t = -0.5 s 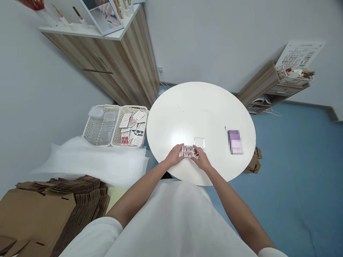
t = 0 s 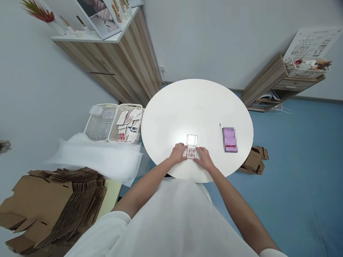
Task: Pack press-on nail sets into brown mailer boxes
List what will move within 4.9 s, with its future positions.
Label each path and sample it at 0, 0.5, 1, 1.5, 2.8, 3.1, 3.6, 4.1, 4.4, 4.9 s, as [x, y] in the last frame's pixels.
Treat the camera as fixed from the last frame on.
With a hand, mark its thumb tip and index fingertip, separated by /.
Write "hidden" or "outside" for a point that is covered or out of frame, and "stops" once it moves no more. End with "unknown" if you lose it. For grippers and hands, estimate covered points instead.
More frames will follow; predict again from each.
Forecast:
card of pink press-on nails: [191, 152] [191, 152] [192, 152] [191, 151] [199, 157] [199, 156] [197, 153] [192, 154] [179, 150] [153, 138]
clear hinged plastic case: [191, 146] [192, 146] [192, 146] [191, 146] [200, 153] [199, 154] [197, 153] [192, 154] [179, 150] [154, 138]
left hand: [187, 159]/[188, 148] [187, 158]/[189, 147] [187, 158]/[189, 146] [187, 155]/[189, 150] [194, 154]/[195, 152] [191, 151]/[194, 151] [194, 155]/[192, 150] [190, 158]/[189, 164] [177, 153]/[176, 159] [150, 143]/[151, 140]
right hand: [195, 159]/[196, 148] [196, 158]/[196, 148] [196, 158]/[196, 147] [194, 159]/[195, 149] [207, 150]/[204, 147] [206, 152]/[203, 148] [204, 155]/[202, 150] [199, 158]/[198, 154] [183, 158]/[189, 143] [156, 144]/[154, 133]

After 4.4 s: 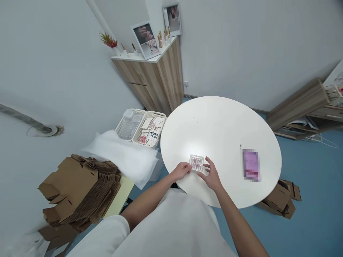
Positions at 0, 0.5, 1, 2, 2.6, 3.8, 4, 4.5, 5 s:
card of pink press-on nails: [197, 163] [173, 146] [169, 141] [170, 137] stops
clear hinged plastic case: [197, 163] [173, 146] [169, 141] [170, 137] stops
left hand: [194, 166]/[192, 172] [169, 150]/[170, 147] [170, 148]/[166, 142] [170, 146]/[166, 139] [167, 153]/[166, 148] [136, 165]/[133, 160] [133, 160]/[129, 154] [130, 153]/[129, 151] [135, 158]/[133, 156]
right hand: [200, 172]/[207, 158] [174, 153]/[174, 142] [171, 148]/[172, 138] [170, 143]/[176, 136] [176, 154]/[180, 146] [139, 163]/[137, 158] [133, 157]/[131, 150] [135, 161]/[133, 152] [137, 162]/[135, 155]

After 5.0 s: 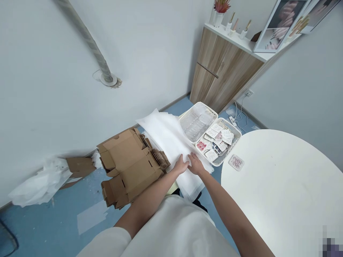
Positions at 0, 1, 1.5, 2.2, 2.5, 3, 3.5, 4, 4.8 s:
card of pink press-on nails: [236, 162] [236, 162] [236, 162] [236, 162] [236, 162] [236, 162] [236, 162] [236, 162] [257, 190]
clear hinged plastic case: [236, 162] [236, 162] [236, 162] [236, 162] [236, 162] [236, 162] [236, 162] [236, 162] [257, 190]
white foam wrapping sheet: [180, 151] [181, 153] [206, 161] [259, 210] [259, 209] [255, 209] [255, 205] [252, 203] [252, 203]
left hand: [188, 163]/[183, 155] [182, 160]/[181, 158] [199, 168]/[190, 159] [254, 207]/[255, 206] [257, 213]/[261, 205] [256, 215]/[262, 208] [254, 221]/[260, 213] [233, 171]/[229, 158] [247, 194]/[249, 182]
right hand: [188, 167]/[186, 156] [191, 160]/[190, 160] [234, 179]/[236, 177] [294, 255]/[290, 254] [290, 256]/[283, 245] [274, 248]/[276, 238] [277, 244]/[278, 235] [243, 183]/[245, 172] [257, 209]/[262, 197]

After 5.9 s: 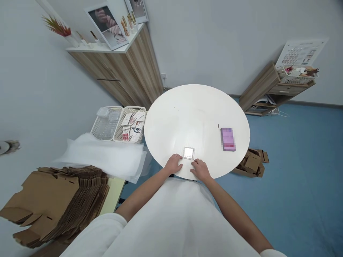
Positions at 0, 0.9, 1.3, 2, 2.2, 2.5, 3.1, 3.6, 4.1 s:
left hand: [181, 165]/[183, 160] [178, 159]/[180, 161] [178, 155]/[178, 156] [183, 164]/[186, 157] [182, 165]/[184, 159] [180, 167]/[182, 163] [179, 154]/[179, 152] [175, 150]/[176, 145] [180, 165]/[184, 155]
right hand: [192, 169]/[191, 166] [195, 163]/[194, 165] [195, 157]/[194, 158] [192, 163]/[190, 158] [189, 166]/[189, 161] [188, 168]/[188, 165] [189, 154]/[189, 155] [199, 158]/[198, 154] [188, 166]/[184, 158]

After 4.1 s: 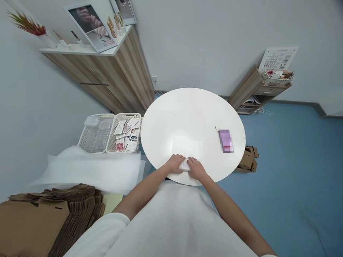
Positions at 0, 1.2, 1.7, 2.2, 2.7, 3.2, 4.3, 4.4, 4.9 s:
left hand: [182, 172]/[186, 161] [174, 156]/[173, 154] [186, 167]/[190, 160] [185, 168]/[189, 160] [186, 171]/[191, 158] [184, 169]/[184, 158] [186, 164]/[186, 162] [186, 164]/[187, 163] [183, 165]/[185, 159]
right hand: [190, 172]/[186, 163] [197, 157]/[196, 152] [197, 164]/[206, 157] [199, 159]/[200, 158] [192, 158]/[191, 156] [192, 165]/[190, 154] [186, 166]/[185, 157] [187, 166]/[186, 156] [187, 162]/[187, 155]

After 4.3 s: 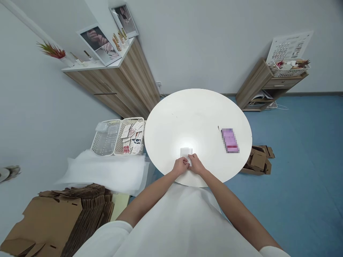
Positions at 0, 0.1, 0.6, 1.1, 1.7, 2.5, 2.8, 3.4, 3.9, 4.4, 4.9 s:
white foam wrapping sheet: [186, 155] [186, 155] [186, 155] [186, 155] [185, 165] [187, 158] [188, 158] [179, 152] [154, 139] [152, 137] [152, 137]
left hand: [188, 164]/[188, 163] [188, 164]/[189, 164] [184, 166]/[186, 159] [185, 168]/[186, 160] [184, 170]/[186, 167] [182, 162]/[182, 160] [182, 160]/[179, 162] [175, 158]/[174, 157] [152, 146]/[151, 143] [152, 147]/[149, 141] [150, 156]/[147, 150]
right hand: [188, 167]/[187, 158] [189, 167]/[188, 157] [189, 162]/[190, 156] [186, 171]/[184, 164] [188, 171]/[187, 167] [194, 158]/[198, 152] [197, 161]/[197, 160] [185, 155]/[186, 152] [159, 142]/[160, 140] [158, 140]/[159, 137] [164, 151]/[165, 147]

